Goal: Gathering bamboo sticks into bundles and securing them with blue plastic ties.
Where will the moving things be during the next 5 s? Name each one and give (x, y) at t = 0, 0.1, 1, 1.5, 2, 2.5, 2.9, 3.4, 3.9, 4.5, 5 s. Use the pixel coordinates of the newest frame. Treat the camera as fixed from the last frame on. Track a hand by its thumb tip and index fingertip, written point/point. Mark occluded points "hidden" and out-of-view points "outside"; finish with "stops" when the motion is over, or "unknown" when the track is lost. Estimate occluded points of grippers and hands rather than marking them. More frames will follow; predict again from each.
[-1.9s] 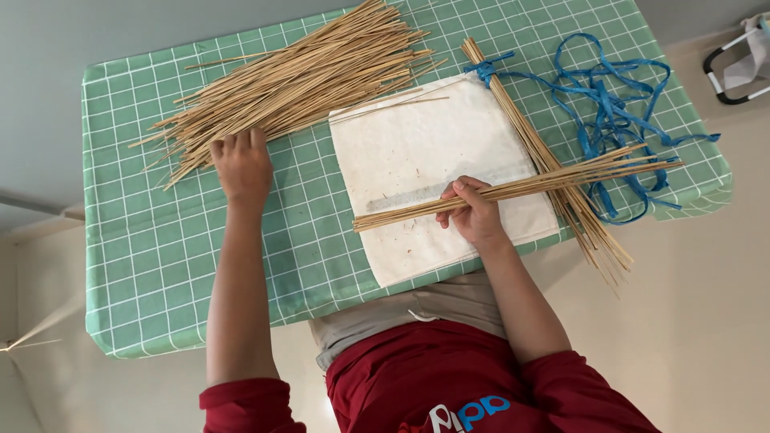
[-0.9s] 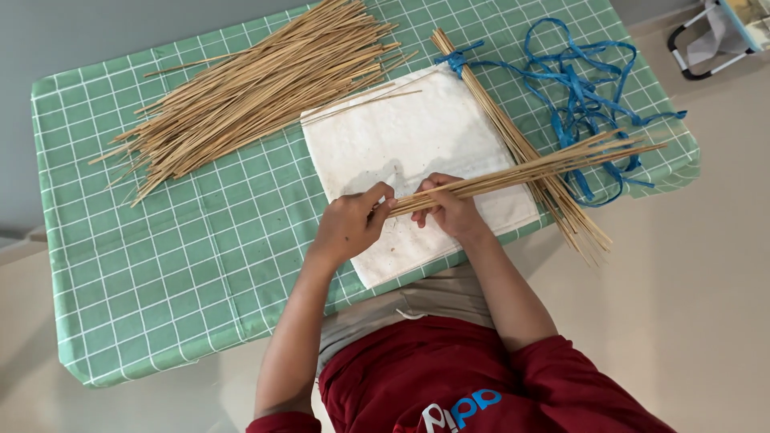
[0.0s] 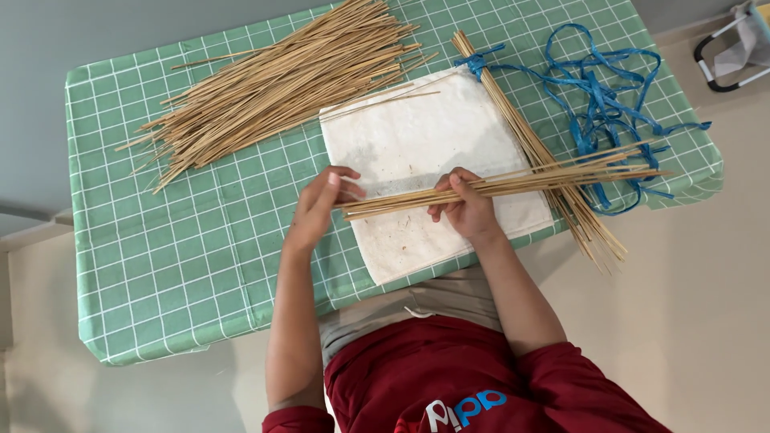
untied bundle of bamboo sticks: (503, 184) (501, 183) (490, 179) (453, 203) (450, 203) (454, 202) (448, 205) (456, 202) stops
left hand: (332, 174)/(357, 175) (322, 176)/(363, 173) (279, 201)/(311, 173) (280, 203)/(324, 221) (284, 198)/(323, 217) (288, 201)/(321, 219) (277, 192)/(316, 212) (255, 146)/(311, 151) (210, 142)/(213, 149) (201, 139)/(197, 145) (127, 154)/(135, 160)
right hand: (452, 179)/(440, 190) (451, 179)/(441, 192) (444, 167)/(433, 180) (410, 185)/(399, 200) (413, 186)/(399, 196) (415, 188)/(400, 198) (412, 189)/(398, 196) (424, 182)/(406, 191) stops

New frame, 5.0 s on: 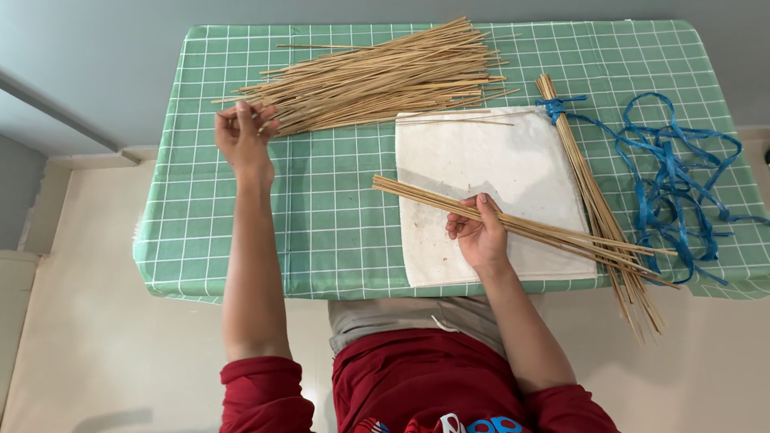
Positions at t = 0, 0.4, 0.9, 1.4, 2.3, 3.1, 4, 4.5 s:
untied bundle of bamboo sticks: (517, 224) (520, 224) (526, 225) (537, 208) (535, 201) (545, 205) stops
thin bamboo stick: hidden (441, 102) (415, 86) (522, 167) (517, 190) (524, 193) (520, 192) hidden
single bamboo stick: hidden hidden (415, 116) (427, 118) (399, 129) (416, 125) (439, 148) (443, 183)
left hand: (240, 103)/(245, 110) (317, 130)/(317, 142) (307, 139)/(317, 136) (366, 172)/(373, 172) (289, 160)/(277, 152) (371, 111)/(380, 126) (404, 158)/(399, 145) (412, 185)/(400, 144)
right hand: (482, 199)/(465, 204) (481, 198)/(464, 204) (478, 197)/(462, 201) (465, 189)/(451, 193) (508, 184)/(489, 197) (504, 189)/(486, 200) (499, 187)/(481, 196) (497, 187)/(477, 195)

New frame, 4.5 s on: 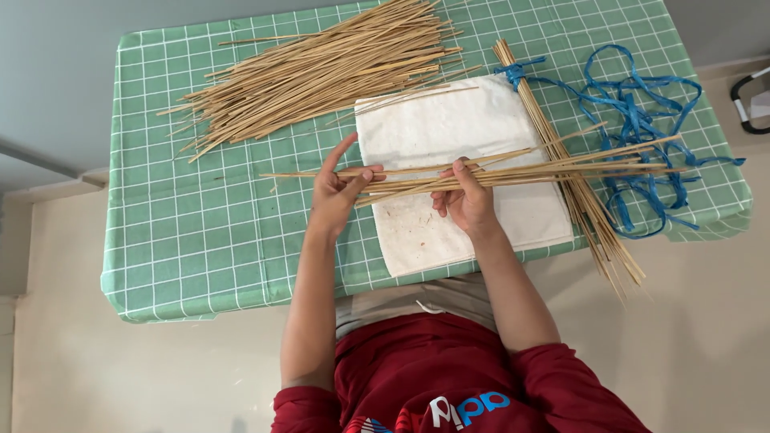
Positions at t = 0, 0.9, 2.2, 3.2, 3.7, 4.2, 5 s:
untied bundle of bamboo sticks: (511, 176) (508, 181) (497, 182) (489, 187) (482, 189) (467, 186) (440, 171)
left hand: (371, 176)/(353, 135) (300, 170)/(260, 152) (314, 181)/(373, 160) (325, 168)/(352, 190) (310, 166)/(337, 186) (301, 163)/(328, 183) (262, 173)/(291, 191)
right hand: (460, 165)/(442, 176) (470, 160)/(457, 161) (464, 164)/(455, 163) (448, 173)/(438, 172) (453, 177)/(435, 178) (459, 174)/(439, 174) (465, 159)/(451, 157)

